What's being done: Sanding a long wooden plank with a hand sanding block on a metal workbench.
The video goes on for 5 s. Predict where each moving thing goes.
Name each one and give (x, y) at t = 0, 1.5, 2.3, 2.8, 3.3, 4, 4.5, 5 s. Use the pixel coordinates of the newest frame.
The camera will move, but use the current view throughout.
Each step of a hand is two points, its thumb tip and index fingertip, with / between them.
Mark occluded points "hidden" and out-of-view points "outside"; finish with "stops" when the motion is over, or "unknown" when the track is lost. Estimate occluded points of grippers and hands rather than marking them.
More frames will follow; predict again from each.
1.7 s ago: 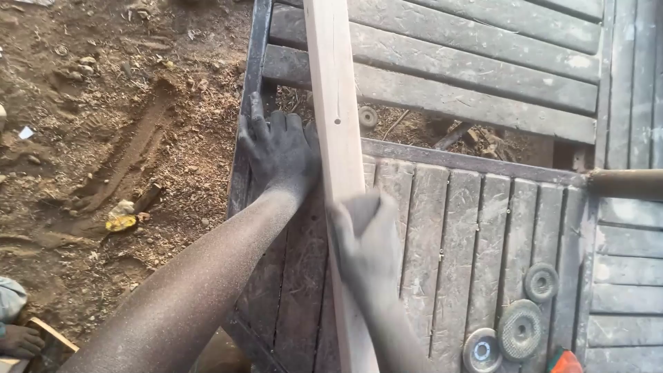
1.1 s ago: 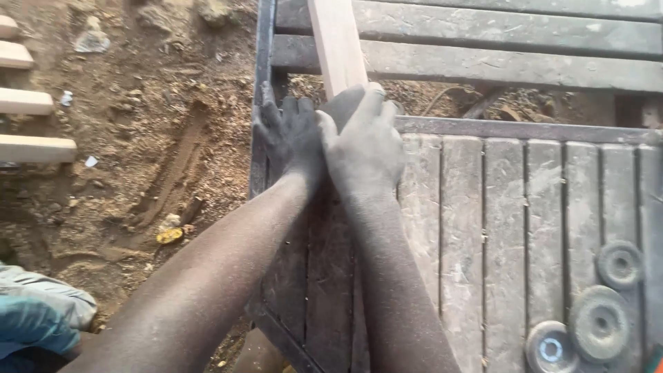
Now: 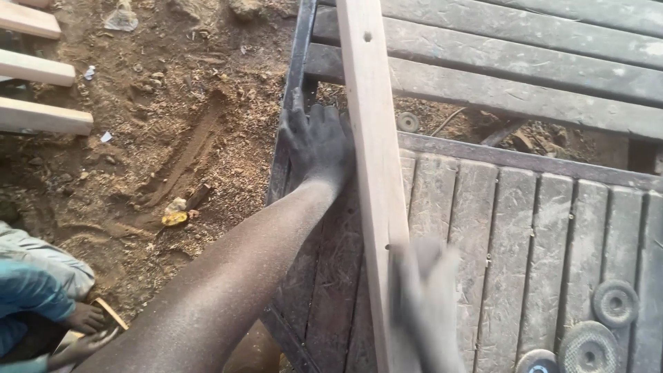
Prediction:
dark grey sandpaper block: (420, 264) (414, 249) (415, 296) outside (424, 369) (406, 332) (406, 316) (398, 264)
left hand: (345, 116)/(333, 119) (345, 118)/(335, 124) (339, 116)/(331, 118) (345, 177)/(343, 140) (350, 204)/(344, 169) (350, 202)/(344, 164) (350, 201)/(343, 161) (351, 194)/(347, 173)
right hand: (402, 243)/(428, 247) (405, 229)/(423, 247) (402, 278)/(423, 291) (410, 362)/(438, 341) (416, 357)/(432, 352) (390, 328)/(426, 306) (393, 314)/(420, 293) (376, 250)/(420, 247)

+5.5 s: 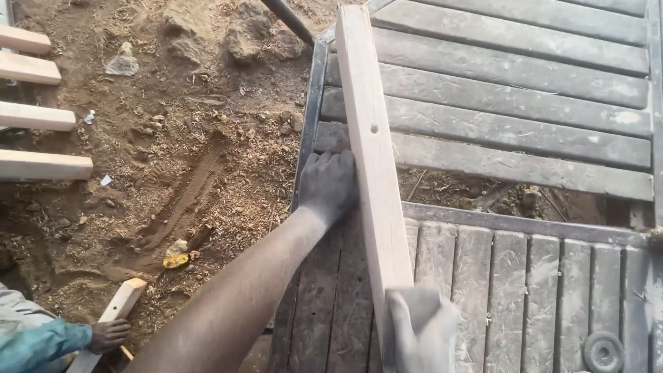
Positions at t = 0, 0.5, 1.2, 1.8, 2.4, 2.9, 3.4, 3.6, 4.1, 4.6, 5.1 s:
dark grey sandpaper block: (414, 309) (407, 313) (394, 274) (416, 314) (409, 304) (409, 285) (415, 316) (414, 289) (410, 312) (382, 140) (375, 136)
left hand: (348, 167)/(350, 173) (351, 169)/(348, 172) (347, 170)/(348, 172) (351, 177)/(354, 179) (348, 178)/(351, 172) (348, 176)/(353, 175) (351, 181)/(351, 180) (351, 176)/(352, 177) (351, 175)/(348, 180) (352, 177)/(347, 174) (357, 177)/(348, 173)
right hand: (396, 297)/(432, 300) (389, 305)/(427, 311) (376, 263)/(416, 265) (397, 300)/(434, 306) (391, 293)/(427, 296) (386, 267)/(422, 280) (397, 268)/(432, 279) (396, 274)/(428, 285) (391, 254)/(423, 257) (363, 128)/(399, 130) (364, 127)/(392, 111)

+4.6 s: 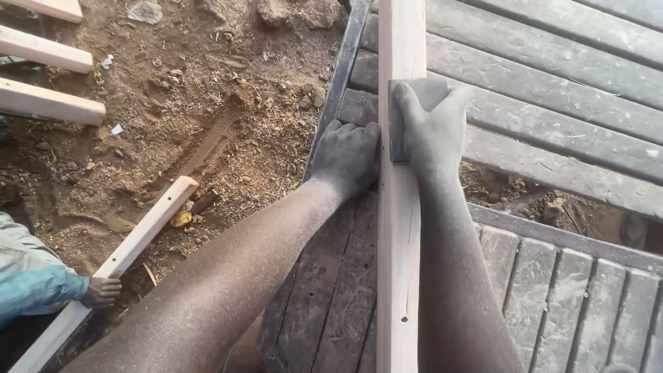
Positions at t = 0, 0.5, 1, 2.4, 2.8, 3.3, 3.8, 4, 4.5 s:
dark grey sandpaper block: (420, 104) (413, 97) (413, 94) (405, 80) stops
left hand: (376, 146)/(371, 142) (382, 146)/(373, 141) (380, 143)/(372, 140) (380, 137)/(379, 127) (380, 134)/(380, 116) (379, 134)/(379, 122) (380, 131)/(376, 124) (384, 126)/(379, 119) (382, 133)/(376, 129)
right hand: (400, 86)/(440, 94) (402, 83)/(437, 69) (401, 74)/(435, 67) (379, 71)/(438, 52) stops

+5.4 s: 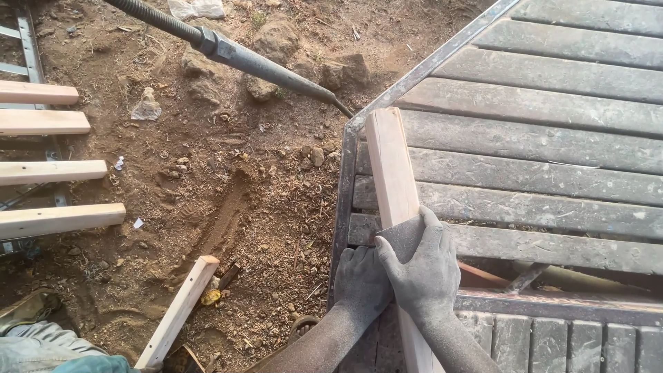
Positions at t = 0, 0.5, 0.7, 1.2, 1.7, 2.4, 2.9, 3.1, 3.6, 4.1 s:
dark grey sandpaper block: (401, 239) (402, 239) (403, 239) (404, 238) (403, 238) (404, 239) (410, 244) (409, 247) (412, 254) (422, 271)
left hand: (389, 263)/(385, 254) (391, 263)/(384, 250) (389, 263)/(384, 250) (391, 264)/(386, 250) (396, 268)/(385, 264) (398, 266)/(388, 264) (397, 271)/(386, 266) (396, 270)/(387, 269) (389, 273)/(387, 266) (417, 300)/(409, 306)
right hand: (380, 240)/(425, 207) (381, 241)/(426, 207) (381, 241)/(426, 207) (382, 240)/(426, 206) (377, 241)/(426, 208) (380, 242)/(428, 208) (385, 245)/(429, 213) (384, 248)/(430, 215) (408, 244)/(437, 222) (417, 273)/(443, 257)

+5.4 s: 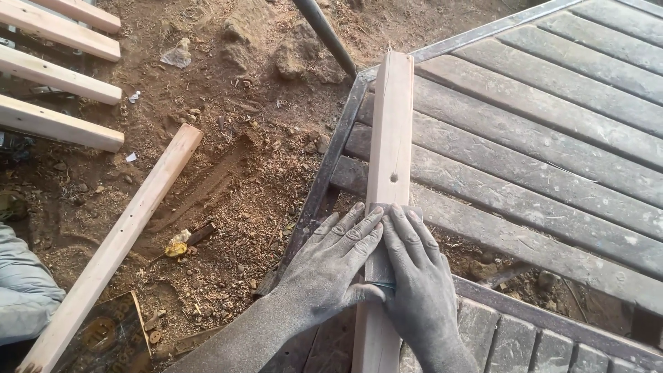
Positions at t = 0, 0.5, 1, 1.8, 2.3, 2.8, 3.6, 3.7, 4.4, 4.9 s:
dark grey sandpaper block: (383, 243) (389, 192) (385, 242) (401, 234) (415, 219) (401, 242) (386, 286) (387, 283) (395, 291) (397, 303)
left hand: (385, 295)/(381, 224) (397, 222)/(391, 180) (398, 280)/(396, 223) (425, 261)/(408, 212) (412, 250)/(407, 199) (400, 260)/(397, 208) (376, 343)/(379, 285) (370, 308)/(377, 273) (381, 109)/(374, 99) (391, 99)/(374, 98)
right hand: (359, 291)/(384, 216) (380, 222)/(391, 175) (382, 269)/(385, 221) (393, 245)/(402, 213) (403, 239)/(413, 198) (373, 251)/(381, 212) (348, 325)/(377, 278) (357, 306)/(377, 274) (358, 312)/(373, 281) (347, 327)/(372, 288)

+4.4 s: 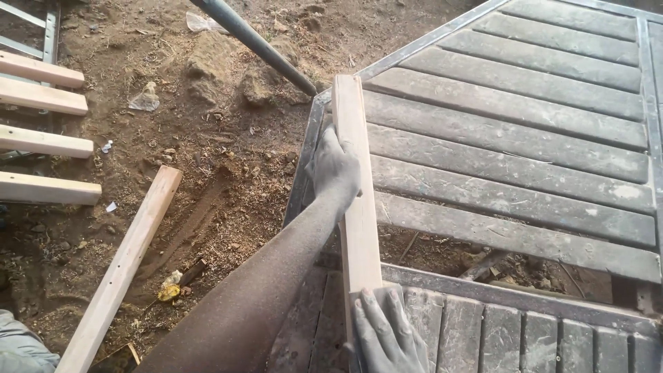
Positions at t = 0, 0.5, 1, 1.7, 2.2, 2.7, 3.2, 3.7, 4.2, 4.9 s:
long pale wooden plank: (359, 228) (360, 227) (363, 228) (361, 248) (364, 254) (363, 248) (363, 248) (363, 247) (361, 243) (366, 227)
dark grey sandpaper block: (378, 309) (381, 321) (381, 274) (393, 312) (402, 341) (394, 286) (403, 313) (401, 278) (394, 241) (372, 252)
left hand: (340, 137)/(334, 127) (349, 127)/(334, 125) (351, 130)/(344, 138) (351, 133)/(344, 140) (350, 135)/(341, 137) (349, 135)/(342, 139) (349, 134)/(338, 134) (350, 136)/(342, 139) stops
right hand: (346, 336)/(356, 303) (337, 353)/(356, 310) (357, 290)/(365, 250) (365, 334)/(373, 293) outside/(378, 326) (381, 308)/(374, 272) (386, 354)/(380, 300) (387, 306)/(380, 261) (389, 274)/(373, 223) (356, 279)/(350, 235)

